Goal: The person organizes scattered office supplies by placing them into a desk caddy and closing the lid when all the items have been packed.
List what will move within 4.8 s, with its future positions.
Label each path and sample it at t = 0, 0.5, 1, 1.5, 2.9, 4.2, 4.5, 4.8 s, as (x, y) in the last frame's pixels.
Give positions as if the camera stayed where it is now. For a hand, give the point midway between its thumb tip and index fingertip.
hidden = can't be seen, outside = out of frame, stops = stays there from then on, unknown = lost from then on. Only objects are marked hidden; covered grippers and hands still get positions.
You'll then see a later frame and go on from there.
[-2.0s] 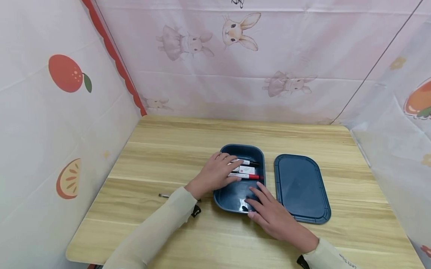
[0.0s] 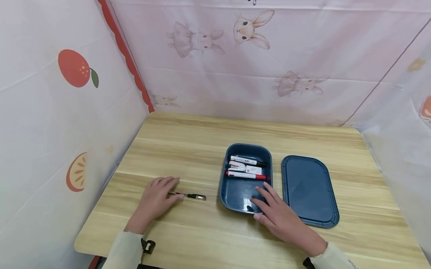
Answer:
black gel pen: (185, 195) (185, 195) (187, 195) (189, 184) (238, 170) (247, 181) stops
left hand: (179, 186) (171, 194) (171, 196) (172, 189) (220, 171) (232, 178) (232, 175) (240, 175)

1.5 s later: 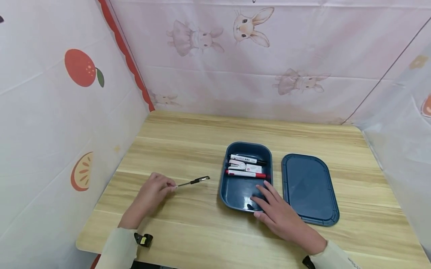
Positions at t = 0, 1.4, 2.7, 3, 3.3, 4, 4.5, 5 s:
black gel pen: (189, 182) (238, 169) (247, 179) stops
left hand: (172, 188) (220, 169) (232, 177) (232, 174) (240, 174) (279, 183) (311, 209) (297, 206)

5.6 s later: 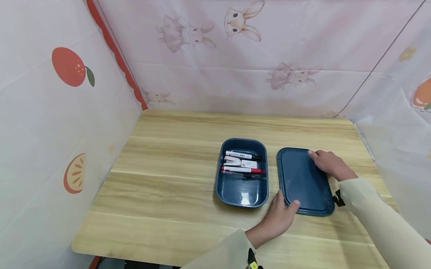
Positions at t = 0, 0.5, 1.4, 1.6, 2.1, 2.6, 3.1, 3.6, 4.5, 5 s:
blue plastic lid: (305, 181) (304, 182) (302, 176) (296, 173) (272, 169) (248, 170) (241, 171) (241, 172) (237, 167) (235, 165)
left hand: (286, 192) (286, 193) (284, 193) (275, 191) (245, 188) (223, 190) (219, 193) (220, 194) (257, 195) (253, 194)
right hand: (310, 152) (312, 152) (313, 149) (307, 145) (287, 142) (266, 142) (259, 144) stops

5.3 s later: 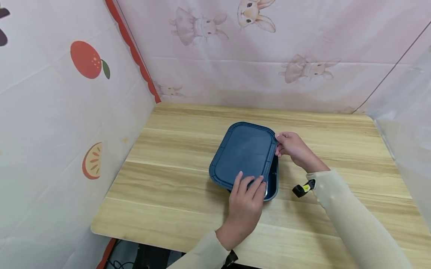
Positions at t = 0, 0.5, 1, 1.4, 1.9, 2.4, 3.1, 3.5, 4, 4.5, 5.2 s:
blue plastic lid: (244, 157) (239, 147) (248, 141) (249, 143) (257, 156) (250, 161) (252, 164) stops
left hand: (261, 184) (245, 175) (214, 161) (210, 161) (225, 174) (223, 177) (224, 178) (223, 180) (222, 178) (244, 135) (247, 137)
right hand: (271, 139) (271, 124) (273, 124) (281, 128) (280, 125) (269, 133) (270, 138) (269, 138) (271, 136) (252, 166) (250, 169)

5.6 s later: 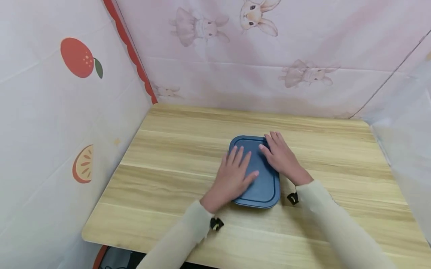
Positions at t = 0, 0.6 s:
left hand: (250, 161) (250, 177)

